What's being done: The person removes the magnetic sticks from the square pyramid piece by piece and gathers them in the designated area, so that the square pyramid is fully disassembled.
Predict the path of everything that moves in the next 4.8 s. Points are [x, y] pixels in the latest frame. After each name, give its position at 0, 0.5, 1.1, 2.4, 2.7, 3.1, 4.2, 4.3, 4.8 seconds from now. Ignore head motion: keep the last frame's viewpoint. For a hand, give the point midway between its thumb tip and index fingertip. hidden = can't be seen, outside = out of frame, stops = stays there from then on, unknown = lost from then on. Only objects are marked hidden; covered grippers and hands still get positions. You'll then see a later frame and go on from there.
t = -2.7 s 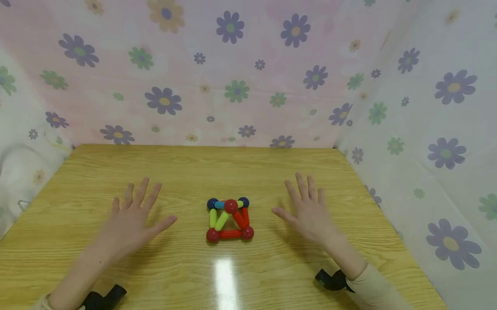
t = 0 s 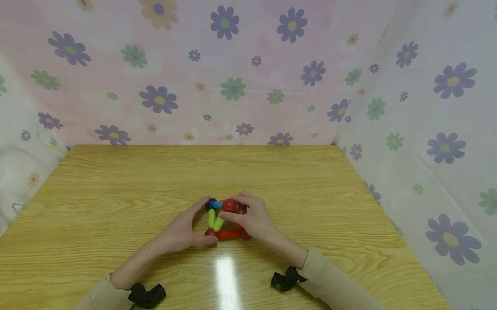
red magnetic ball: [229, 206] [230, 205] [232, 204] [242, 194] [244, 191] [247, 184] [248, 164] stops
right hand: [226, 213] [226, 211] [228, 209] [242, 195] [245, 193] [248, 186] [249, 164] [249, 163] [250, 159]

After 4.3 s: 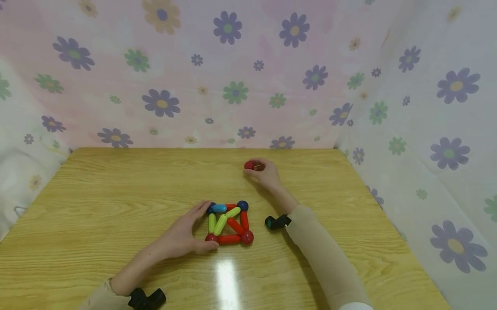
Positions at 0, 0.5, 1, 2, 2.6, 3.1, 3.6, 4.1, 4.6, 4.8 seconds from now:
right hand: [251, 166] [252, 163] [252, 163] [252, 163] [254, 162] [256, 167] [250, 188] [244, 205] [242, 217] [242, 217]

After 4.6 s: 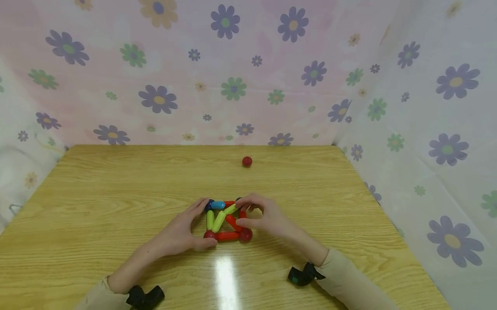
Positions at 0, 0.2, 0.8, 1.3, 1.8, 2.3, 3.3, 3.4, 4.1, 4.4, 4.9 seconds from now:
red magnetic stick: [232, 222] [232, 222] [234, 222] [235, 223] [237, 221] [256, 220] [260, 225] [260, 225] [261, 225] [261, 222] [264, 202]
right hand: [240, 214] [241, 214] [238, 226] [238, 226] [240, 225] [253, 228] [255, 233] [255, 233] [256, 233] [256, 228] [261, 206]

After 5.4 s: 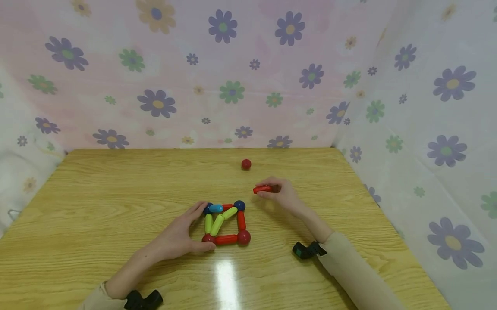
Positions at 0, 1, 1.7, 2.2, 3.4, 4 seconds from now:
red magnetic stick: [262, 189] [262, 171] stops
right hand: [261, 191] [266, 169] [268, 172] stops

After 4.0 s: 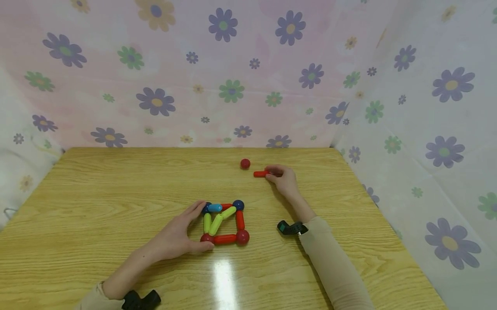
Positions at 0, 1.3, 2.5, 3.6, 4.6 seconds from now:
yellow-green magnetic stick: [228, 212] [228, 212] [229, 213] [235, 206] [252, 202]
right hand: [270, 171] [240, 201] [233, 213] [237, 209] [249, 205]

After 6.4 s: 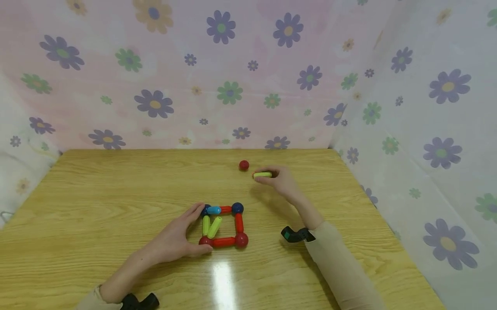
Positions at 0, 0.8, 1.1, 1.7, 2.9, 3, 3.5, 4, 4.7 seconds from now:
right hand: [259, 176] [266, 179] [268, 180] [270, 181] [272, 179] [271, 179] [264, 171] [234, 190] [216, 208]

